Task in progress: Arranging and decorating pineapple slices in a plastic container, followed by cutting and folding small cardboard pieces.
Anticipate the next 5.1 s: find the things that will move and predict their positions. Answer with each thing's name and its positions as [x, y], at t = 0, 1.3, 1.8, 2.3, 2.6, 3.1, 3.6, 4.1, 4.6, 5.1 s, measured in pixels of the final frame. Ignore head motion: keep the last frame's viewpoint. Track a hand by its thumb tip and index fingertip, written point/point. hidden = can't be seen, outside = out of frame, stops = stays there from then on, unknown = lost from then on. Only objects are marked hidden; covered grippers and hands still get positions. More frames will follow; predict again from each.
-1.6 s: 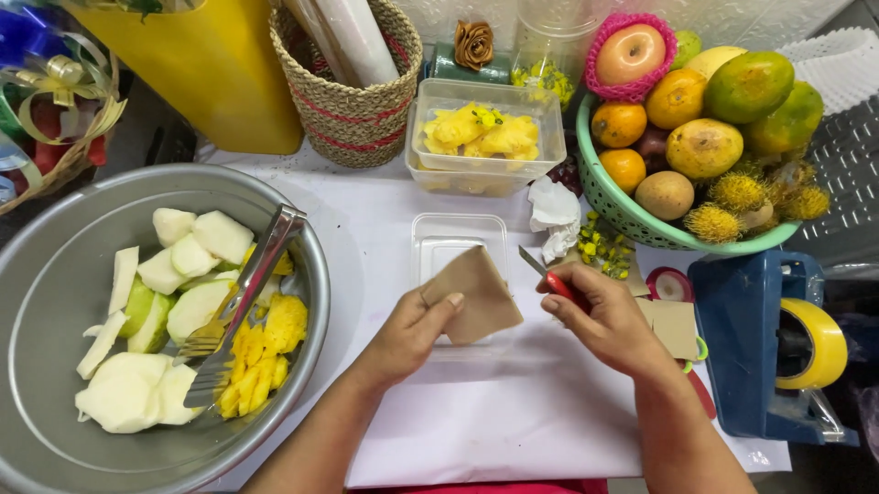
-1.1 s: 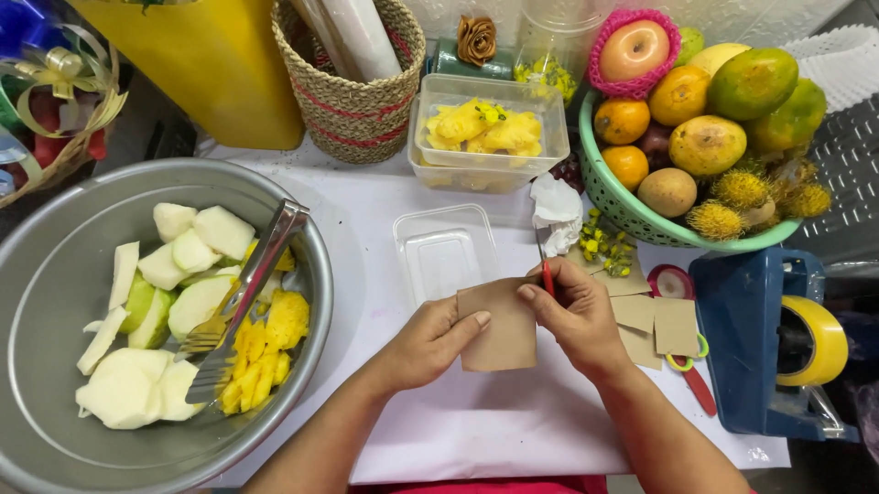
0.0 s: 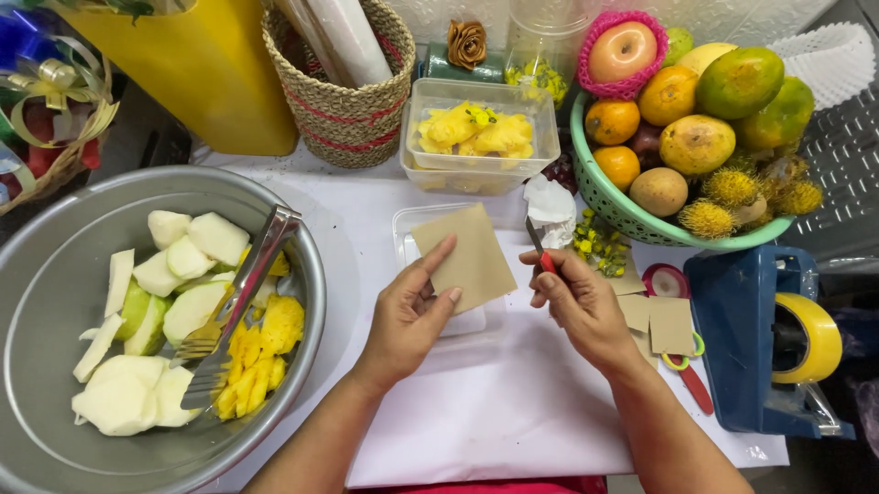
red utility knife: [545, 259] [511, 281] [511, 281] [512, 285] [515, 285] [523, 281] [527, 279] [534, 277] stops
brown cardboard square: [464, 258] [439, 242] [436, 247] [445, 254] [446, 256] [446, 257] [451, 260] [465, 268] [477, 278] [489, 289]
left hand: [446, 295]/[441, 243] [446, 287]/[431, 238] [448, 291]/[435, 241] [457, 296]/[452, 246] [456, 297]/[452, 248] [450, 298]/[445, 250] [456, 302]/[451, 252] [459, 311]/[455, 253] [466, 318]/[466, 258] [476, 329]/[479, 269]
right hand: [545, 273]/[528, 260] [523, 298]/[504, 257] [520, 300]/[503, 256] [514, 295]/[502, 253] [515, 294]/[502, 258] [529, 291]/[513, 261] [530, 288]/[514, 260] [538, 285]/[517, 260] stops

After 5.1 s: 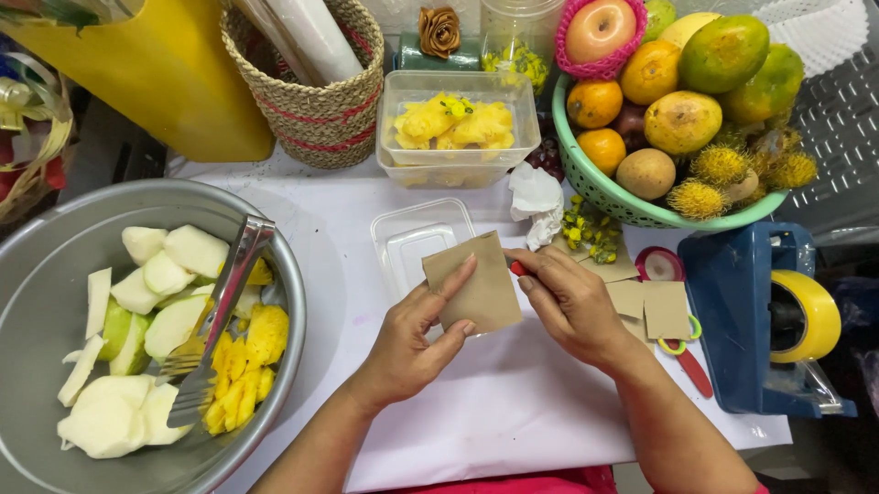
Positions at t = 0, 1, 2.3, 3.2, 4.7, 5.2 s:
red utility knife: [519, 268] [561, 257] [561, 263] [539, 270] [618, 260] [676, 259]
brown cardboard square: [472, 285] [489, 322] [447, 288] [441, 292] stops
brown cardboard square: hidden [512, 295] [648, 317] [652, 310] [638, 314] [634, 271]
left hand: [461, 327]/[461, 265] [469, 326]/[466, 255] [408, 280]/[430, 276] [430, 294]/[439, 295] [413, 296]/[425, 278] [411, 299]/[424, 276]
right hand: [523, 273]/[504, 250] [544, 278]/[547, 251] [540, 276]/[541, 251] [529, 281]/[523, 260] [601, 304]/[620, 266] [651, 280]/[666, 264]

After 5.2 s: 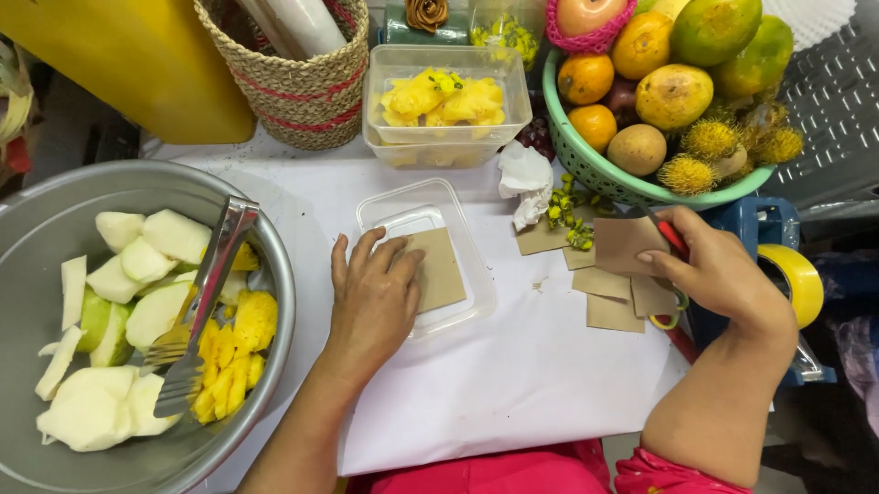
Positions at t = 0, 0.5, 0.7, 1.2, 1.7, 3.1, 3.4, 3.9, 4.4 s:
red utility knife: [670, 235] [692, 237] [679, 247] [627, 301] [623, 324] [623, 313] [614, 281] [558, 269] [564, 284]
brown cardboard square: [630, 246] [650, 256] [635, 258] [641, 249] stops
brown cardboard square: [614, 312] [614, 312] [614, 312] [614, 312] [603, 314] [593, 281] [565, 302] [561, 311] [552, 328]
left hand: [407, 280]/[419, 256] [404, 277]/[418, 256] [404, 278]/[418, 255] [408, 282]/[417, 259] [412, 279]/[419, 259] [414, 276]/[420, 256] [418, 273]/[424, 254] [460, 298]/[462, 269] [452, 292]/[452, 266]
right hand: [646, 256]/[660, 239] [675, 259]/[694, 232] [662, 271]/[677, 258] [617, 337]/[631, 313] [623, 334]/[621, 313] [621, 323]/[603, 301] [593, 291]/[601, 274] [559, 304]/[550, 265] [557, 304]/[558, 288]

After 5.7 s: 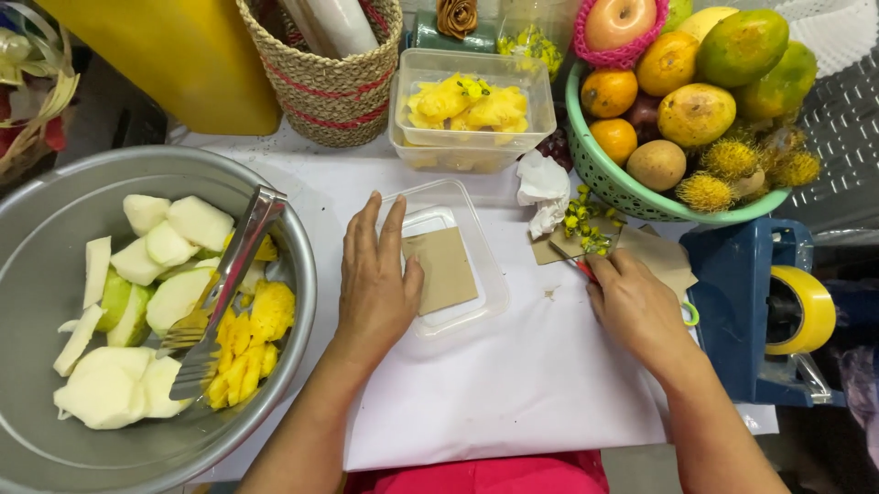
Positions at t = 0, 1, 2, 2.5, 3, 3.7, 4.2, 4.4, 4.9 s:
red utility knife: [586, 270] [607, 286] stops
brown cardboard square: [439, 270] [444, 278] [456, 250] [451, 250] [442, 272] stops
left hand: [408, 256]/[401, 197] [402, 260]/[412, 203] [442, 255]/[438, 238] [428, 252]/[424, 228] [416, 265]/[414, 248] stops
right hand: [591, 289]/[590, 261] [464, 319]/[436, 259] [468, 242]/[452, 204] [472, 228]/[462, 206] [453, 247]/[450, 234] [460, 306]/[446, 266] [467, 298]/[441, 264] [468, 298]/[441, 262] [468, 295]/[437, 256]

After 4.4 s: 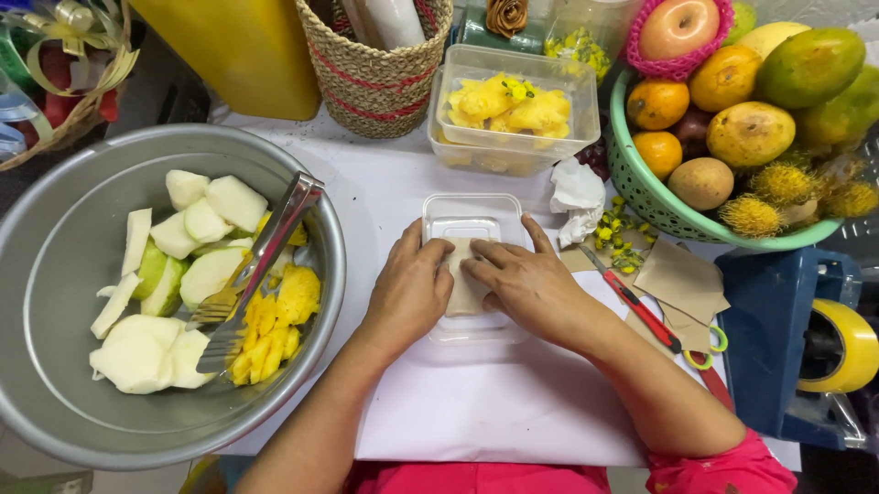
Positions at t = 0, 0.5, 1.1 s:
left hand: [441, 268]/[449, 250] [439, 267]/[447, 243] [447, 262]/[445, 226]

